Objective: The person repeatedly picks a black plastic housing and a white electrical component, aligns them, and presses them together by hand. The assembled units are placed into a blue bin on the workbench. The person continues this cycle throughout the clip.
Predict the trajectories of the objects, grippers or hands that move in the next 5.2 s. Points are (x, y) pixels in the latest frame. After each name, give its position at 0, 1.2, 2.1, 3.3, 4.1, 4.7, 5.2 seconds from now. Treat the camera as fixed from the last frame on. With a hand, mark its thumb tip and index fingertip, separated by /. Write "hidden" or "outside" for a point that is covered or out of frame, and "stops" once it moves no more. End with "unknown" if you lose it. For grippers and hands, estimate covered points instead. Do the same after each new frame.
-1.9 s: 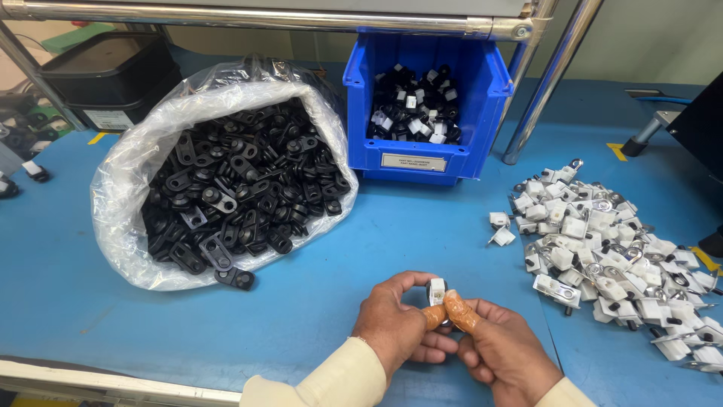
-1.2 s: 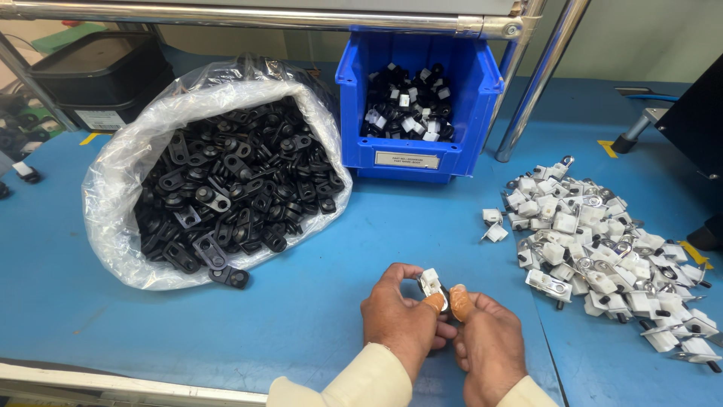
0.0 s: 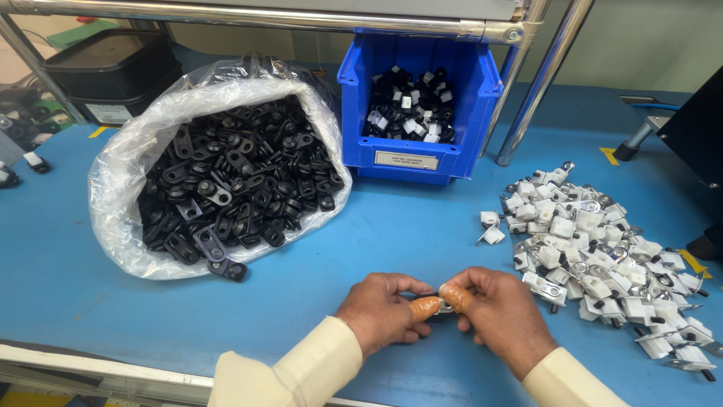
black and white housing assembly: (441, 304) (450, 285) (441, 286) (452, 296) (454, 293) (439, 290) (435, 284)
left hand: (437, 302)/(431, 295) (444, 281)/(447, 291) (441, 286)/(441, 295) (455, 298)/(454, 322) (460, 312)/(440, 280) (432, 300)/(431, 283) (424, 295)/(424, 273)
right hand: (444, 290)/(447, 299) (463, 271)/(457, 290) (483, 273)/(460, 291) (456, 272)/(458, 291) (470, 279)/(466, 289) (447, 274)/(446, 283) (452, 267)/(449, 274)

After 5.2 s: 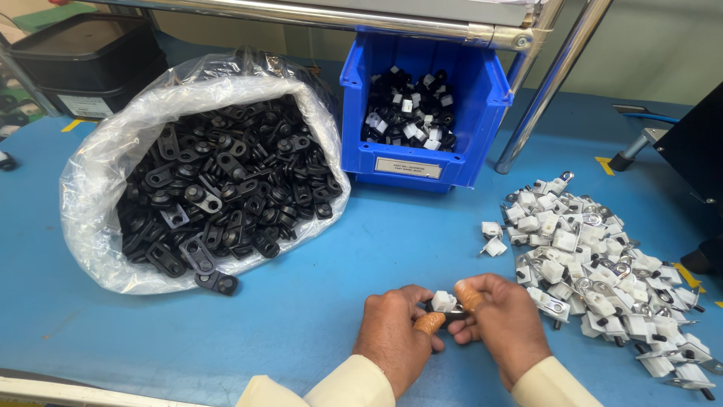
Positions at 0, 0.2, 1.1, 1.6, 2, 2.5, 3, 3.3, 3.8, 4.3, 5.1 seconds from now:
white component with metal tab: (547, 303) (547, 303) (547, 303) (547, 303) (500, 281) (439, 253) (431, 265) (428, 270) (412, 274) (432, 274) (420, 286)
black plastic housing: hidden hidden hidden hidden (287, 171) (333, 225) (364, 294) (360, 299) (392, 302) (396, 298) (404, 297)
left hand: (434, 321)/(433, 295) (430, 313)/(428, 290) (309, 201)/(289, 182) (322, 196)/(317, 187) (291, 162)/(291, 158) (323, 204)/(327, 215) (362, 277)/(346, 281) (359, 282)/(356, 280) (381, 287)/(374, 281) (388, 284)/(374, 280) (395, 283)/(376, 299)
right hand: (461, 287)/(456, 293) (462, 287)/(450, 298) (435, 209)/(431, 212) (537, 313)/(550, 284) (491, 287)/(502, 270) (431, 257)/(437, 251) (411, 267)/(425, 245) (411, 273)/(423, 254) (402, 286)/(409, 265) (423, 285)/(428, 267) (411, 292)/(421, 275)

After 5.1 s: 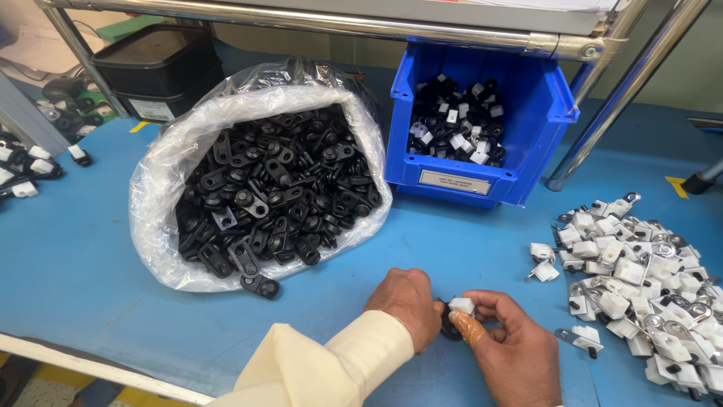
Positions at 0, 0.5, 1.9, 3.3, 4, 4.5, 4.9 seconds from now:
white component with metal tab: (461, 306) (451, 307) (450, 296) (449, 298) (452, 297) (447, 306) (447, 315)
black plastic housing: (450, 322) (438, 310) (449, 316) (443, 316) (449, 310) (441, 311) (447, 324)
left hand: (440, 307)/(420, 321) (429, 301)/(433, 314) (450, 311)/(439, 324) (443, 314)/(434, 315) (457, 310)/(460, 333) (454, 320)/(450, 333) (457, 335)/(449, 310)
right hand: (456, 317)/(467, 299) (445, 318)/(455, 292) (452, 299)/(444, 288) (451, 293)/(452, 301) (452, 292)/(457, 298) (451, 291)/(459, 302) (466, 302)/(461, 331)

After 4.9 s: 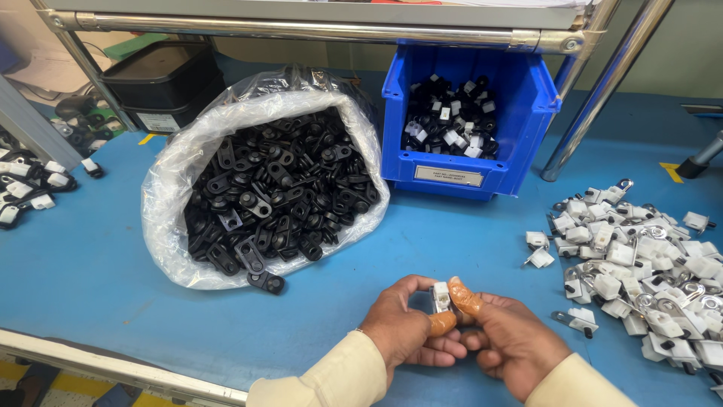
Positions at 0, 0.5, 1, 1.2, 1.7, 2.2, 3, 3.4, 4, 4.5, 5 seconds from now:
white component with metal tab: (442, 297) (439, 303) (452, 306) (451, 307) (443, 299) (442, 293) (487, 308) (490, 301) (489, 300) (503, 280) (484, 281)
black plastic housing: (442, 306) (441, 308) (457, 311) (457, 312) (442, 305) (440, 300) (489, 311) (485, 301) (482, 300) (502, 287) (482, 283)
left hand: (450, 314)/(443, 293) (439, 321)/(434, 299) (453, 318)/(447, 298) (456, 318)/(444, 300) (442, 320)/(439, 300) (443, 314)/(440, 297) (478, 306)/(461, 313) (479, 313)/(464, 313) (484, 318)/(485, 309) (502, 282)/(502, 298) (489, 291)/(480, 293)
right hand: (459, 285)/(456, 313) (475, 302)/(457, 309) (483, 311)/(469, 317) (485, 303)/(471, 327) (474, 303)/(462, 320) (476, 310)/(465, 315) (509, 290)/(490, 305) (498, 305)/(485, 312) (502, 305)/(494, 310) (549, 280)/(513, 292) (517, 283)/(496, 292)

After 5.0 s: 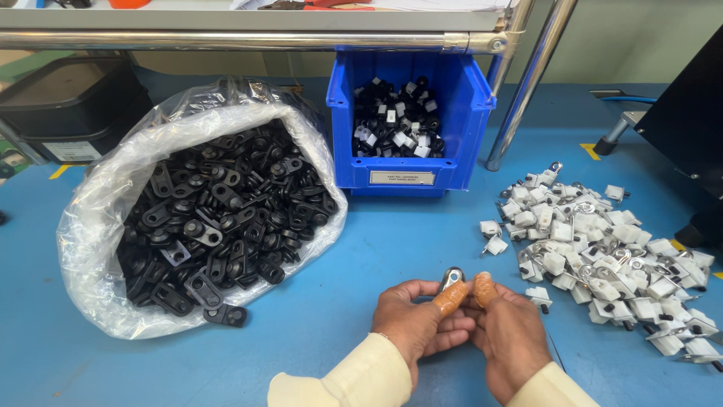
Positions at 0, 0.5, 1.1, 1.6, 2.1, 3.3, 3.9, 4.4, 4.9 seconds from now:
white component with metal tab: (452, 282) (454, 297) (460, 302) (456, 294) (447, 288) (425, 108) stops
black plastic housing: (450, 284) (450, 297) (455, 302) (447, 296) (441, 293) (427, 112) stops
white component with metal tab: (538, 296) (538, 296) (538, 296) (538, 296) (538, 296) (538, 296) (461, 297) (484, 292) (487, 293)
left hand: (457, 290)/(448, 293) (461, 305)/(450, 305) (466, 302)/(454, 303) (463, 303)/(446, 282) (439, 302)/(431, 277) (347, 325)/(352, 316) (262, 251)/(265, 241) (244, 233)/(230, 202) (299, 211)/(293, 204)
right hand: (481, 277)/(463, 289) (471, 282)/(461, 297) (471, 264)/(462, 284) (470, 274)/(462, 284) (458, 275)/(449, 276) (501, 305)/(516, 280) (453, 304)/(454, 284) (476, 301)/(482, 280) (475, 303)/(487, 282)

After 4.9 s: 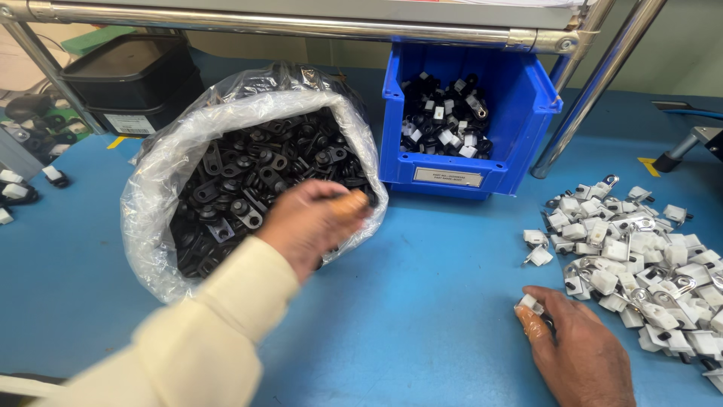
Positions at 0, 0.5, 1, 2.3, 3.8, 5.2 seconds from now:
white component with metal tab: (530, 304) (528, 310) (521, 300) (498, 309) (489, 302) (495, 309)
black plastic housing: (364, 200) (418, 297) (466, 315) (492, 331) (491, 321) (488, 317)
left hand: (356, 201)/(347, 194) (426, 306)/(408, 294) (471, 311)/(454, 313) (479, 315)/(462, 329) (488, 320)/(478, 325) (503, 324)/(481, 334)
right hand: (523, 313)/(536, 293) (516, 317)/(532, 295) (518, 309)/(525, 292) (491, 317)/(505, 292) (493, 306)/(483, 294) (494, 300)/(497, 307)

